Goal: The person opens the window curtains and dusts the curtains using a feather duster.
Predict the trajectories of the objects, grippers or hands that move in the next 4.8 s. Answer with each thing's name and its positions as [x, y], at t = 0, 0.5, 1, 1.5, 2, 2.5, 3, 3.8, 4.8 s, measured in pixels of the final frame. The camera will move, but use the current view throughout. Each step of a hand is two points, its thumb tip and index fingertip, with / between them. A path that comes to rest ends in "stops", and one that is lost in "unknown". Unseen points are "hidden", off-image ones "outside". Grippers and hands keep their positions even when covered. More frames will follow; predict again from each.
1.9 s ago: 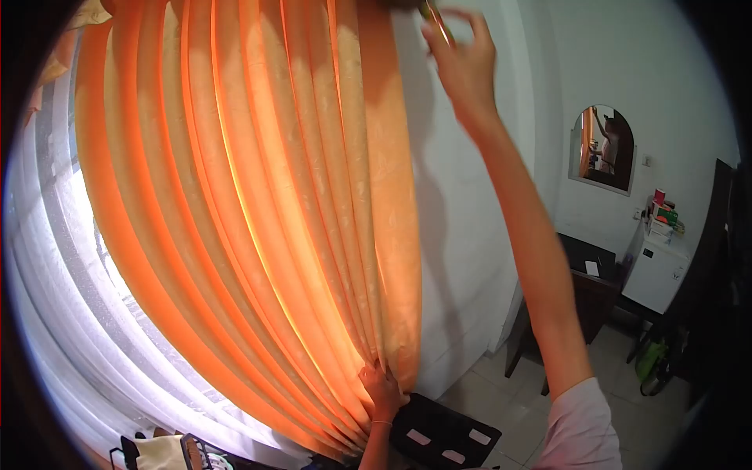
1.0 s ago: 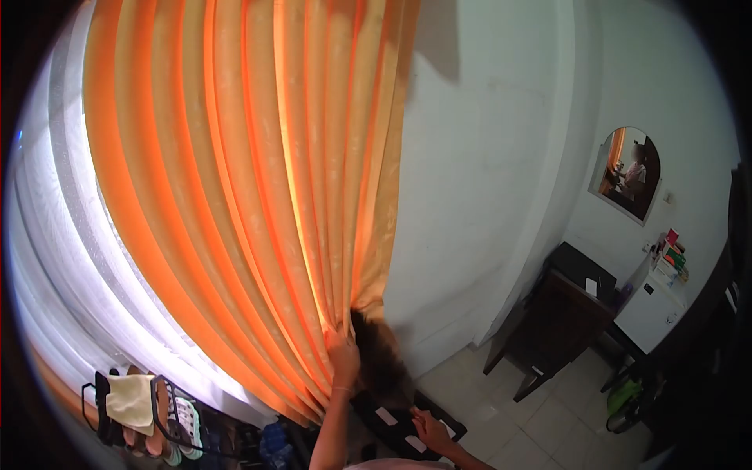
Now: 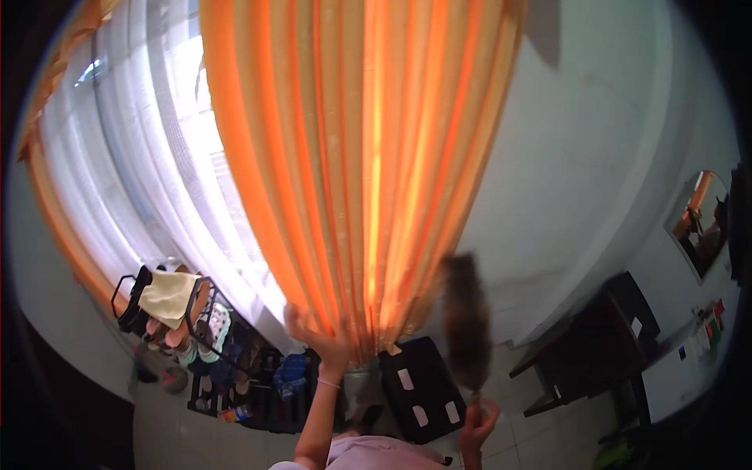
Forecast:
brown feather duster: [465, 323] [440, 94] [377, 342] [321, 134] [391, 349] [398, 365] [294, 385] [219, 57] [300, 265]
orange curtain: [358, 159] [323, 212] [292, 174] [314, 217] [305, 139] stops
left hand: [352, 312]/[321, 297] [275, 316]/[272, 321] [242, 312]/[240, 315] [286, 325]/[284, 325] [267, 428]/[269, 427] [243, 418]/[242, 416] [193, 279]/[187, 276] [209, 293]/[210, 293] [173, 245]/[174, 237]
right hand: [467, 408]/[476, 402] [483, 254]/[497, 227] [443, 349]/[428, 342] [421, 246]/[413, 224] [444, 367]/[426, 356] [428, 403]/[419, 398] [371, 420]/[373, 409] [245, 163]/[256, 148] [362, 316]/[366, 303]

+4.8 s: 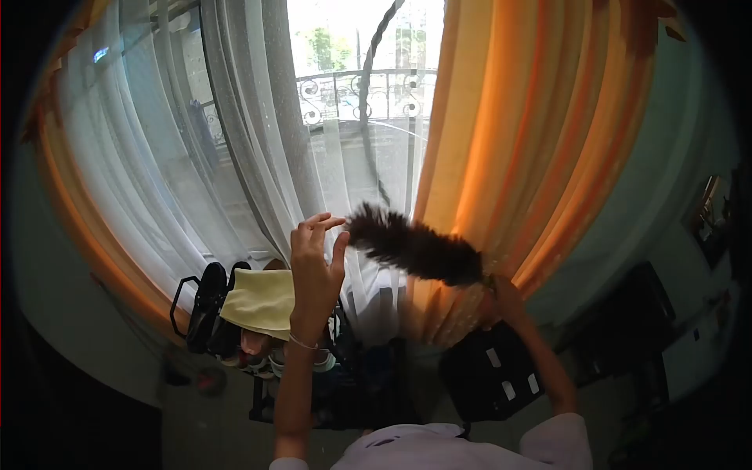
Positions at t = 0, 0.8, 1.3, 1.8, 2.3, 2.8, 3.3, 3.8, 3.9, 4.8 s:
brown feather duster: [421, 249] [426, 307] [550, 241] [546, 242] [540, 228] [467, 48] [418, 297] [461, 271] [475, 230] [484, 327]
orange curtain: [529, 153] [616, 137] [626, 165] stops
white sheer curtain: [329, 141] [421, 143] [429, 116] [378, 117] [373, 118] [358, 149] [351, 141] [376, 140] [381, 141] [369, 142]
left hand: [343, 236]/[338, 225] [580, 314]/[581, 271] [529, 215]/[510, 182] [501, 204]/[482, 197] [342, 202]/[332, 203] [341, 221]/[346, 234] [334, 219]/[333, 216] [359, 214]/[358, 219] [377, 217]/[375, 220] [418, 320]/[411, 311]
right hand: [489, 292]/[492, 281] [479, 379]/[486, 370] [522, 343]/[522, 337] [526, 347]/[523, 341] [495, 329]/[497, 324] [465, 176]/[472, 172] [473, 319]/[474, 313] [493, 328]/[498, 320] [491, 308]/[497, 302] [487, 368]/[492, 362]

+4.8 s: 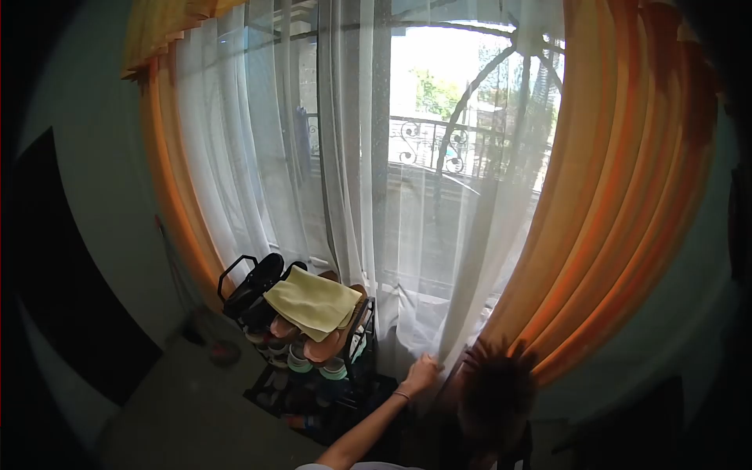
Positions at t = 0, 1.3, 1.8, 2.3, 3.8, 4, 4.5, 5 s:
brown feather duster: [496, 397] [438, 395] [435, 395] [315, 327] [239, 244] [225, 211] [196, 78] [215, 245]
white sheer curtain: [441, 194] [281, 152] stops
white sheer curtain: [247, 147] [247, 147] [247, 147] [247, 147] [247, 147] [247, 147] [225, 168] [219, 173]
orange curtain: [170, 182] [170, 182] [170, 182] [170, 182] [170, 182] [191, 155] [169, 150] [164, 160]
left hand: [437, 370]/[435, 360] [227, 429]/[222, 436] [179, 427]/[175, 432] [164, 415]/[161, 420] [201, 202]/[201, 195] [195, 201]/[202, 205] [177, 202]/[186, 205] [175, 202]/[186, 203]
right hand: [482, 437]/[489, 433] [493, 437]/[495, 430] [391, 446]/[376, 446] [278, 385]/[272, 377] [197, 309]/[207, 308] [189, 276]/[197, 283] [201, 125]/[205, 121] [234, 223]/[233, 220]

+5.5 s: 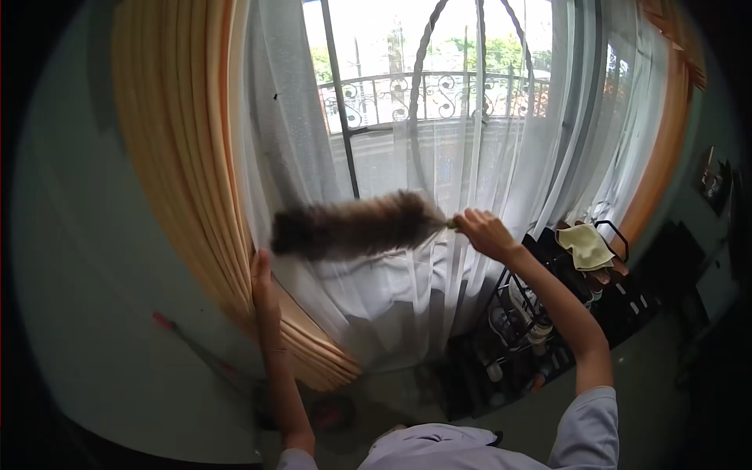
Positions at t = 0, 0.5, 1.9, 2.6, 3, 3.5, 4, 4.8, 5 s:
brown feather duster: [358, 227] [366, 280] [475, 150] [392, 68] [511, 150] [420, 283] [407, 335] [453, 274] [440, 318]
white sheer curtain: [405, 164] [403, 159] [405, 130] [457, 97] [428, 123] [431, 123] [422, 143] [416, 149] [419, 152]
orange curtain: [194, 176] [192, 159] [260, 93] [241, 111] [239, 104] [239, 98] [217, 107] [235, 122] [227, 122]
left hand: [260, 253]/[264, 246] [267, 249]/[259, 237] [368, 281]/[381, 260] [351, 289]/[361, 266] [354, 289]/[363, 268] [347, 296]/[355, 273] [337, 298]/[345, 276] [341, 304]/[350, 281] [340, 306]/[350, 283]
right hand: [457, 229]/[461, 222] [453, 256]/[449, 250] [465, 291]/[483, 273] [463, 183]/[469, 157] [468, 247]/[483, 235] [413, 352]/[420, 349] [391, 407]/[388, 412] [391, 327]/[389, 335] [384, 360]/[381, 369]

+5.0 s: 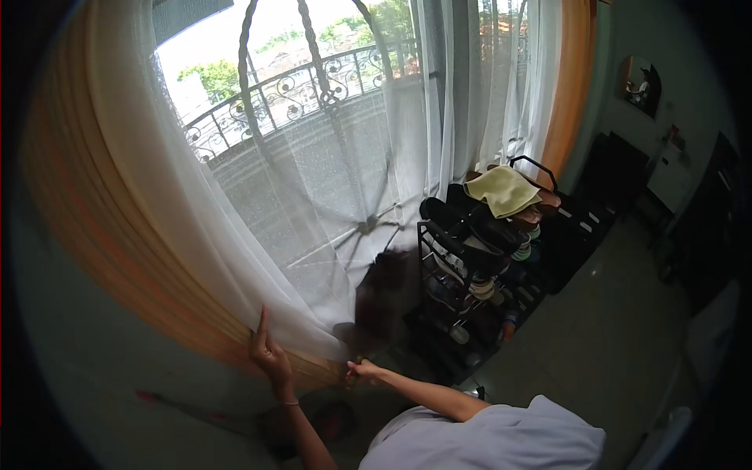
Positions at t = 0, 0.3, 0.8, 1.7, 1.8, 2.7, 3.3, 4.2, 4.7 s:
brown feather duster: [382, 303] [387, 306] [391, 320] [416, 333] [432, 340] [487, 122] outside [400, 155] [393, 221]
white sheer curtain: [288, 159] [289, 159] [288, 155] [328, 109] [328, 109] [303, 101] [312, 125] [321, 119] [330, 115]
orange curtain: [100, 217] [101, 215] [102, 210] [135, 169] [135, 169] [118, 175] [123, 200] [130, 190] [120, 184]
left hand: [265, 332]/[264, 309] [265, 330]/[264, 308] [263, 328]/[262, 305] [428, 246]/[433, 220] [444, 220]/[443, 185] [313, 259]/[316, 248] [319, 287]/[322, 275] [291, 300]/[293, 285] [288, 301]/[290, 288]
right hand: [344, 360]/[345, 369] [356, 369]/[356, 377] [346, 359]/[340, 366] [432, 378]/[435, 385] [442, 383]/[444, 390] [464, 246]/[462, 238] [400, 63]/[410, 66] [360, 242]/[367, 244] [349, 282]/[358, 286]

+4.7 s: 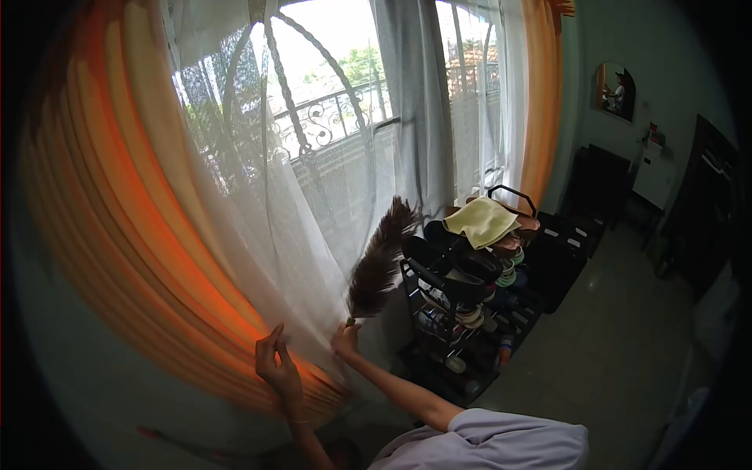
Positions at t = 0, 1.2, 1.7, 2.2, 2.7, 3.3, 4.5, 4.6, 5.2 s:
brown feather duster: [380, 261] [380, 422] [357, 422] [340, 440] [317, 421] [242, 368] hidden hidden [235, 394]
white sheer curtain: [300, 176] [228, 168] stops
orange curtain: [123, 229] [142, 240] [142, 240] [160, 240] [169, 226] [124, 237] [119, 292] [121, 295] [132, 292]
left hand: [280, 339]/[281, 327] [281, 340]/[239, 345] [240, 354]/[201, 356] [154, 349]/[157, 340] [163, 331]/[159, 327] [173, 424]/[176, 428] [186, 444]/[187, 444] [183, 442]/[185, 442] [159, 423]/[162, 424]
right hand: [340, 321]/[350, 325] [393, 424]/[397, 425] [407, 415]/[411, 410] [419, 411]/[419, 402] [413, 398]/[408, 395] [356, 405]/[358, 402] unknown

